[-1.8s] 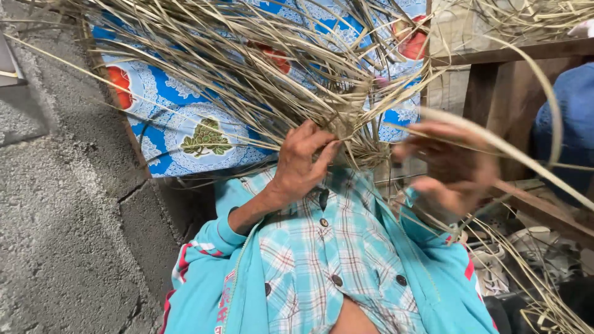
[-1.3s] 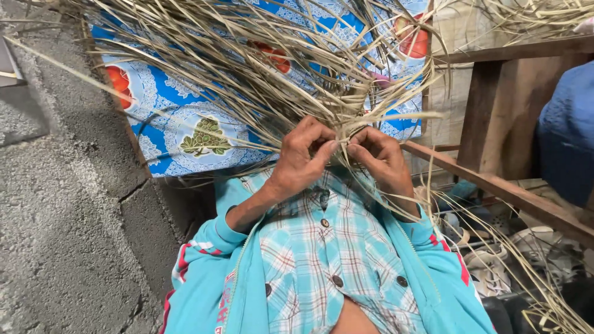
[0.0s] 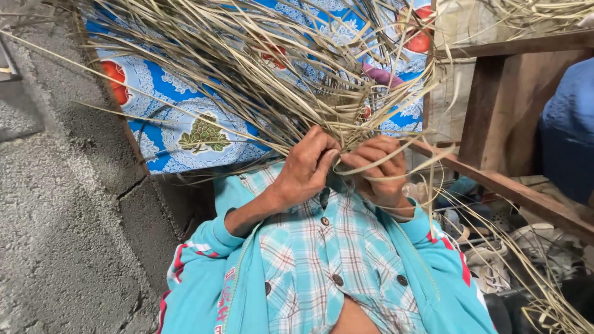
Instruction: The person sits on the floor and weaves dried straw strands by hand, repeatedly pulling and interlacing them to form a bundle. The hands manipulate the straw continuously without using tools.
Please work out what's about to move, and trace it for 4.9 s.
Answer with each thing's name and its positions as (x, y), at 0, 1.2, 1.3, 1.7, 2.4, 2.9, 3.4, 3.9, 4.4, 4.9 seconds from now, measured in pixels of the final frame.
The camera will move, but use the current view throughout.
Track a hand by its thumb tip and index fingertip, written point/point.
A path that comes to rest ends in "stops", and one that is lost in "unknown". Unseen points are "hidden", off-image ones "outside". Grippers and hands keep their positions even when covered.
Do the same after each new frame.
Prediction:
partly woven bundle of dried straw: (314, 96) (312, 91) (310, 93) (312, 93) (310, 96) (310, 93) (305, 84) (303, 78) (285, 77) (286, 75)
left hand: (337, 147)/(340, 153) (337, 140)/(340, 144) (335, 141)/(337, 145) (338, 144)/(339, 149) (338, 157)/(334, 158) (334, 155)/(337, 155) (324, 145)/(322, 147) (317, 133)/(316, 140) (305, 138)/(298, 147) (308, 132)/(307, 137)
right hand: (345, 163)/(341, 155) (344, 141)/(344, 131) (347, 145)/(352, 139) (343, 149)/(346, 142) (337, 155)/(337, 146) (341, 146)/(343, 146) (383, 151)/(365, 153) (348, 139)/(351, 139) outside (335, 120)/(337, 119)

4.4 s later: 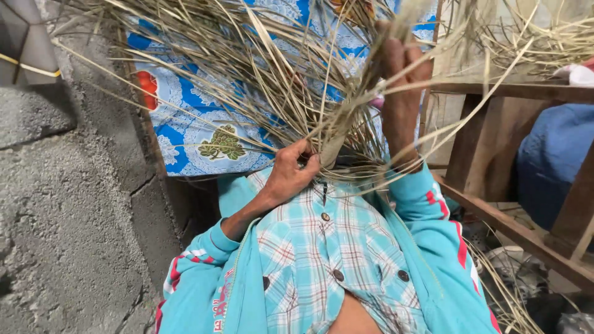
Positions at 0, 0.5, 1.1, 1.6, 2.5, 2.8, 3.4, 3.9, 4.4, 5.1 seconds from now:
left hand: (317, 156)/(310, 163) (318, 150)/(317, 154) (332, 150)/(328, 154) (334, 162)/(314, 164) (330, 158)/(329, 159) (329, 155)/(331, 158) (331, 152)/(333, 149) (327, 154)/(329, 155) (327, 151)/(329, 147) (325, 149)/(332, 151)
right hand: (390, 39)/(377, 29) (345, 143)/(347, 142) (320, 166)/(332, 163) (395, 151)/(395, 162) (373, 148)/(374, 137) (343, 166)/(343, 149) (338, 166)/(339, 164) (334, 161)/(330, 153) (333, 150)/(332, 140) (334, 169)/(331, 160)

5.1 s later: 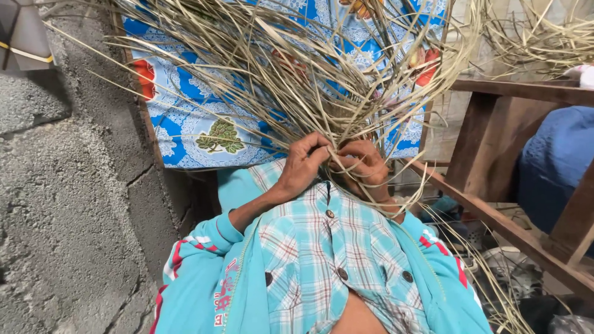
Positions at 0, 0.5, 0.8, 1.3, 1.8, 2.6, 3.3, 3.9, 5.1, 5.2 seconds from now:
left hand: (328, 147)/(335, 150) (335, 152)/(336, 153) (339, 146)/(342, 150) (337, 147)/(338, 149) (337, 148)/(337, 151) (343, 149)/(333, 153) (336, 156)/(333, 156) (327, 153)/(331, 156) (335, 153)/(337, 156) (334, 147)/(339, 151)
right hand: (337, 169)/(334, 159) (342, 144)/(341, 136) (342, 134)/(346, 134) (360, 163)/(351, 159) (376, 157)/(376, 142) (510, 216)/(485, 213) (374, 160)/(380, 140) (335, 165)/(334, 147) (340, 151)/(339, 142) (342, 155)/(342, 146)

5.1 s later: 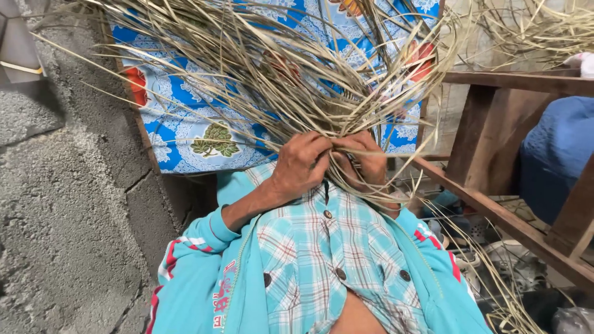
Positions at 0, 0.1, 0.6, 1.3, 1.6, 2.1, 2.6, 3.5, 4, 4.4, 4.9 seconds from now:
right hand: (334, 148)/(332, 139) (335, 152)/(336, 143) (342, 140)/(346, 132) (488, 166)/(489, 171) (340, 162)/(342, 149) (469, 212)/(458, 210) (375, 169)/(371, 157) (339, 175)/(336, 165) (334, 154)/(332, 145) (340, 161)/(336, 149) (338, 148)/(340, 139)

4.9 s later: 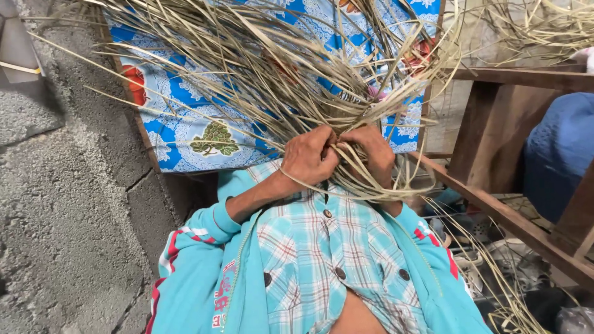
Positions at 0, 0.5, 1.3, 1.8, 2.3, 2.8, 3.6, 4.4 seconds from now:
partly woven bundle of dried straw: (309, 98) (309, 97) (311, 94) (310, 96) (308, 94) (311, 95) (328, 94) (327, 95)
left hand: (331, 149)/(331, 146) (334, 148)/(339, 141) (332, 141)/(335, 142) (340, 139)/(339, 134) (333, 136)/(331, 132) (340, 141)/(341, 142) (338, 128)/(334, 133) (353, 146)/(346, 149)
right hand: (337, 147)/(339, 138) (343, 136)/(345, 130) (487, 200)/(460, 198) (342, 143)/(342, 132) (333, 142)/(337, 131) (342, 155)/(351, 154) outside/(568, 245) (367, 156)/(372, 145)

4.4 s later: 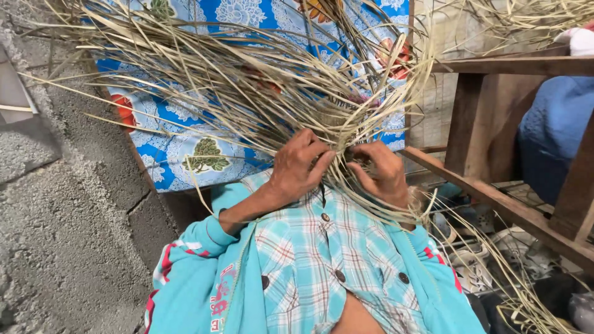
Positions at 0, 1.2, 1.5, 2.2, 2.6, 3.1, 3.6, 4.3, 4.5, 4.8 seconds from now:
left hand: (333, 152)/(327, 155) (328, 159)/(329, 161) (327, 154)/(326, 154) (335, 149)/(331, 150) (331, 145)/(333, 150) (337, 152)/(336, 154) (336, 148)/(338, 146) (335, 142)/(329, 154) (332, 141)/(324, 151) (362, 179)/(358, 178)
right hand: (349, 160)/(352, 148) (335, 162)/(332, 158) (331, 146)/(332, 141) (338, 142)/(342, 141) (339, 153)/(344, 153) (417, 165)/(406, 177) (339, 158)/(342, 146) (393, 189)/(394, 191) (576, 226)/(555, 223) (424, 176)/(417, 179)

